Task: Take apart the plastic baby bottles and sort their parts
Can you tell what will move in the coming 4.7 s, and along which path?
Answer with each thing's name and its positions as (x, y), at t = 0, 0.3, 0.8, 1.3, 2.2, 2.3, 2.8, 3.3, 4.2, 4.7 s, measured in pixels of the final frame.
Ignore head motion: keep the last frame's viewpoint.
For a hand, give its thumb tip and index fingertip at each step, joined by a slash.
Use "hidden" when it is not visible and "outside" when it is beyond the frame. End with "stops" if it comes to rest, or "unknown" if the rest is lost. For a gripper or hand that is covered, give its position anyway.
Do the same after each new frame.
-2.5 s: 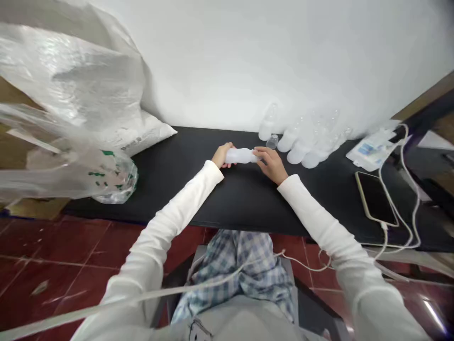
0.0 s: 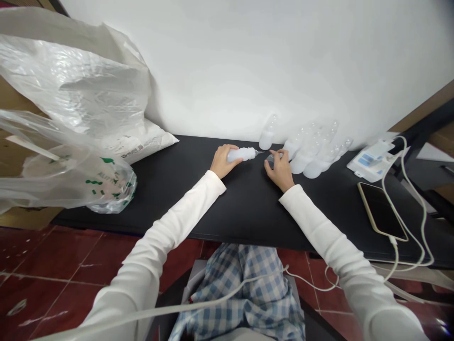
frosted baby bottle body: (239, 154) (231, 154) (234, 163) (240, 166) (250, 162) (250, 163) (246, 160) (244, 162) (250, 165) (245, 163)
clear domed bottle cap: (272, 159) (268, 156) (256, 167) (260, 170) (267, 167) (268, 168) (264, 164) (264, 162) (271, 164) (266, 163)
translucent screw ring: (253, 152) (247, 154) (248, 166) hidden hidden hidden hidden hidden hidden hidden
left hand: (241, 160)/(237, 151) (237, 159)/(233, 149) (233, 149)/(233, 157) (239, 149)/(236, 160) (242, 163)/(254, 159) (242, 163)/(253, 159) (240, 162)/(245, 154) (246, 170)/(248, 155) (251, 172)/(250, 158) (247, 169)/(248, 155)
right hand: (266, 160)/(269, 151) (267, 159)/(272, 154) (252, 173)/(254, 167) (260, 159)/(259, 169) (268, 152)/(268, 171) (270, 153)/(266, 171) (257, 164)/(261, 164) (260, 164)/(261, 156) (265, 154)/(272, 163) (257, 167)/(262, 160)

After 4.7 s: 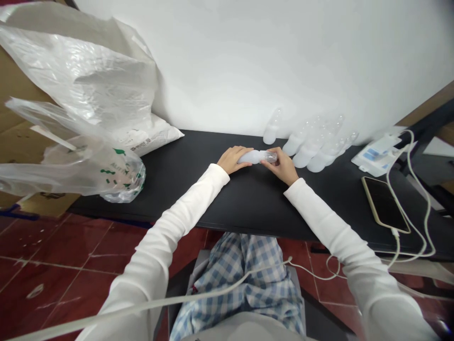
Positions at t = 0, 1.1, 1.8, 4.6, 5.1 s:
frosted baby bottle body: (249, 157) (253, 158) (260, 153) (279, 146) (279, 146)
clear domed bottle cap: (270, 157) (274, 158) (275, 144) (289, 127) (289, 127)
left hand: (250, 164)/(252, 150) (254, 166)/(253, 152) (266, 162)/(259, 154) unknown
right hand: (260, 161)/(266, 155) (267, 153)/(273, 162) (265, 152)/(271, 141) unknown

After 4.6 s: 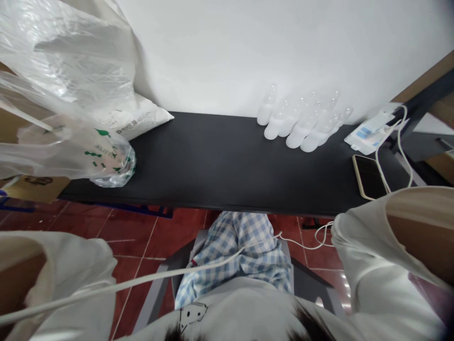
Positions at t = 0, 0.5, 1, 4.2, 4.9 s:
frosted baby bottle body: (275, 127) (275, 127) (275, 127) (234, 131) (224, 121)
clear domed bottle cap: (284, 107) (284, 107) hidden (257, 136) (261, 133)
translucent screw ring: hidden hidden hidden (249, 134) (227, 109)

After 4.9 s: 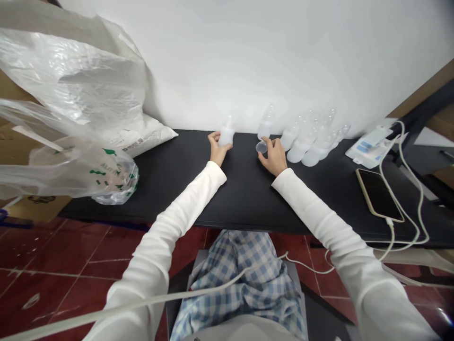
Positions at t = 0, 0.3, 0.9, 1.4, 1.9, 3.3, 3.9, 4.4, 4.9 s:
frosted baby bottle body: (226, 136) (237, 144) (244, 147) (247, 156) (247, 156) (232, 145) (214, 134) (213, 128) (213, 128)
translucent screw ring: (228, 126) (250, 144) (257, 150) (262, 159) (263, 158) (250, 151) (249, 150) (249, 152) (248, 160)
clear pointed bottle nipple: (230, 118) (255, 143) hidden hidden hidden (256, 153) (255, 153) (255, 152) (251, 159)
left hand: (230, 146)/(218, 134) (231, 153)/(233, 139) (238, 150)/(245, 139) (247, 149)/(242, 150) (246, 140)/(241, 152) (220, 130)/(223, 141) (218, 140)/(211, 134) (223, 136)/(220, 131) (246, 149)/(248, 156)
right hand: (260, 152)/(262, 138) (264, 150)/(264, 141) (252, 153)/(253, 143) (267, 146)/(257, 156) (264, 149)/(263, 155) (254, 154)/(250, 146) (247, 157)/(253, 148) (247, 152)/(255, 152) (249, 150)/(253, 163)

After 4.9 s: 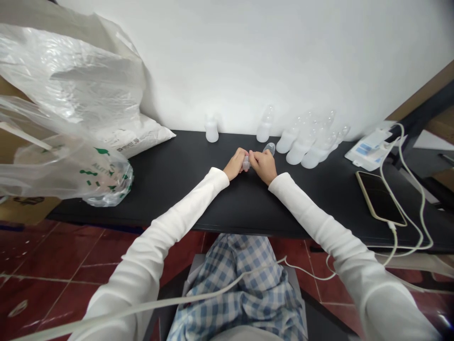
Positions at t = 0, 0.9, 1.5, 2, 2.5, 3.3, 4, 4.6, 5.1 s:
translucent screw ring: (246, 162) (228, 149) (228, 147) (232, 148) hidden hidden (229, 149) stops
frosted baby bottle body: (263, 131) (263, 131) (263, 131) (263, 135) (243, 145) (227, 147) (199, 132) (201, 133) (208, 125)
clear domed bottle cap: (270, 112) (270, 112) (270, 112) hidden hidden (253, 148) (258, 148) (256, 153) (257, 153)
screw ring with clear nipple: (267, 119) (267, 119) hidden hidden (261, 147) (244, 147) (249, 144) (246, 155) (246, 154)
left hand: (244, 150)/(246, 157) (231, 152)/(227, 148) (228, 149)/(227, 146) (231, 150)/(230, 149) (245, 155)/(240, 137) (215, 134)/(221, 144) (183, 125)/(197, 131) (208, 140)/(199, 133) (219, 136)/(217, 134)
right hand: (247, 151)/(252, 165) (247, 156)/(249, 152) (253, 131)/(255, 120) (256, 112)/(264, 104) (270, 133)/(266, 144) (245, 159)/(247, 144) (253, 153)/(253, 145) (249, 156)/(252, 147) (250, 152)/(254, 148)

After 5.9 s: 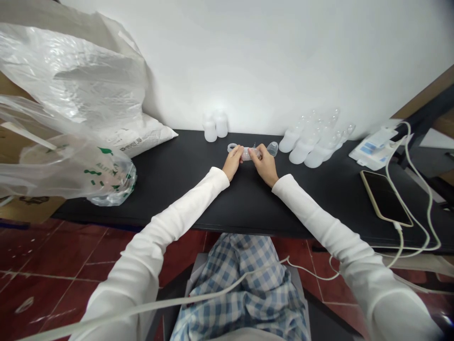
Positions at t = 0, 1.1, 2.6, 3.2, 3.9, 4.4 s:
clear domed bottle cap: (255, 153) (261, 152) (269, 141) (276, 144) stops
screw ring with clear nipple: (245, 153) (251, 151) (236, 152) (238, 151) (249, 152) (245, 157)
left hand: (245, 142)/(241, 155) (251, 148)/(246, 158) (236, 142)/(237, 149) (236, 139)/(236, 150) (251, 151)/(246, 149) (248, 148)/(244, 156)
right hand: (248, 148)/(256, 157) (255, 145)/(263, 156) (267, 145)/(268, 128) (269, 145)/(273, 139) (250, 159)/(254, 152) (246, 161)/(250, 157)

